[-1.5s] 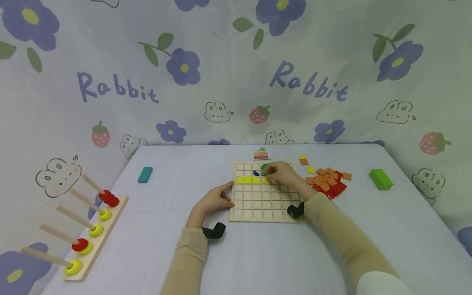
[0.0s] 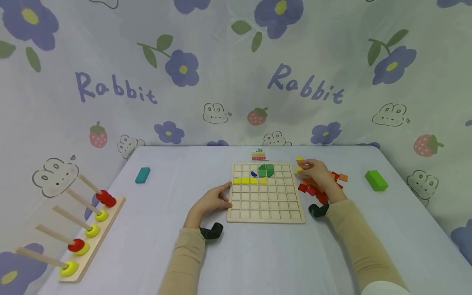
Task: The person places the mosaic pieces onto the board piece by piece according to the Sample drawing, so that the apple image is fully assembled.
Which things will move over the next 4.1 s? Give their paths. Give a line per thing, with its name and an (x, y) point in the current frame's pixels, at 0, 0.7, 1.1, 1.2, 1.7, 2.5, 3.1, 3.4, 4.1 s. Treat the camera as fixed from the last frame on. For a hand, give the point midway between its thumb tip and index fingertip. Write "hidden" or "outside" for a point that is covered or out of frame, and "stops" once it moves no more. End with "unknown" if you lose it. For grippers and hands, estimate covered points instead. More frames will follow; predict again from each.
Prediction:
yellow mosaic tile: (298, 170) (272, 178) stops
right hand: (295, 169) (270, 177) (268, 179) (269, 179) (271, 178) (297, 159) (290, 162) (292, 166) (287, 162)

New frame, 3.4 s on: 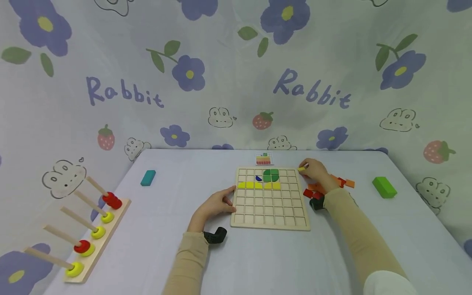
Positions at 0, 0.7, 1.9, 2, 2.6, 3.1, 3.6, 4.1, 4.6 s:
yellow rounded mosaic tile: (302, 169) (298, 165) (283, 184) stops
orange square tile: hidden hidden hidden hidden hidden hidden (343, 181) (322, 173) (292, 185)
right hand: (297, 170) (292, 166) (280, 184) (280, 184) (304, 172) (340, 175) (337, 181) (319, 173) (290, 184)

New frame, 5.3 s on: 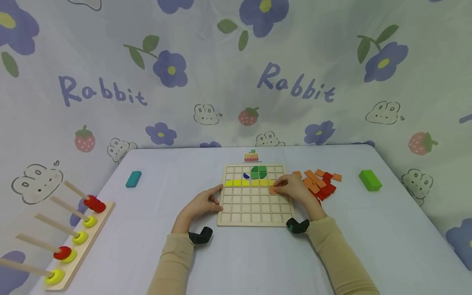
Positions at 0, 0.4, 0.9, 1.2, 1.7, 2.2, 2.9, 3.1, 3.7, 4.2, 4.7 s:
orange square tile: hidden hidden hidden (320, 182) (320, 177) (290, 181) (275, 198) stops
right hand: (270, 189) (272, 187) (314, 176) (318, 182) (315, 176) (290, 180) (273, 196) (273, 197) (306, 180) (317, 184) (311, 177)

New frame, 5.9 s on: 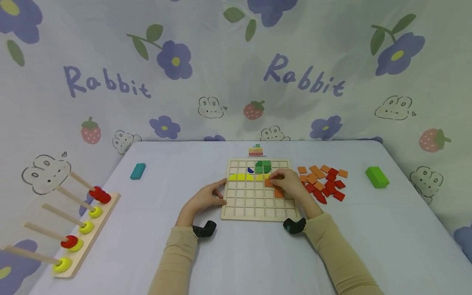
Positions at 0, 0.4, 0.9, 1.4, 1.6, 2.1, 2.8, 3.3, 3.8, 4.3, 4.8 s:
orange square tile: (319, 186) (319, 186) (319, 186) (319, 186) (319, 186) (320, 185) (282, 179) (270, 192) stops
right hand: (266, 181) (265, 184) (265, 185) (294, 171) (316, 172) (316, 185) (280, 178) (267, 190) (267, 193) (299, 174) (305, 175)

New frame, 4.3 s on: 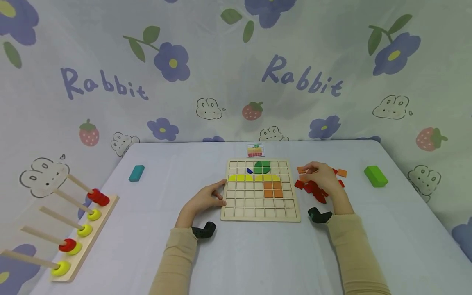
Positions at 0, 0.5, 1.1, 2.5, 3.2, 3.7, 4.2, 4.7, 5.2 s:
orange square tile: (310, 176) (311, 176) (305, 172) (257, 186) stops
orange square tile: (300, 170) (300, 170) (300, 170) (300, 170) (300, 170) (302, 171) (288, 167) (260, 191) (259, 193)
right hand: (298, 175) (304, 175) (301, 174) (257, 186) (296, 169) (300, 170) (286, 167) (257, 190) (256, 194)

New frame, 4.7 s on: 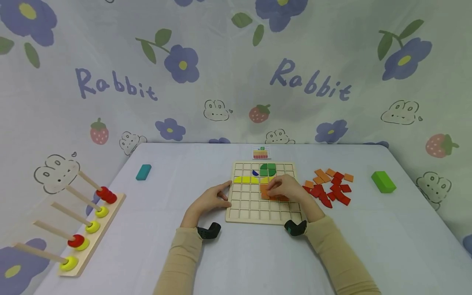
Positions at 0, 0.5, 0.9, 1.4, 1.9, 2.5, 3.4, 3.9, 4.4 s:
orange square tile: (309, 184) (309, 184) (309, 184) (309, 184) (309, 182) (262, 182) (255, 187) stops
right hand: (263, 192) (262, 196) (284, 181) (311, 180) (305, 183) (259, 180) (251, 188) (253, 184) (294, 174)

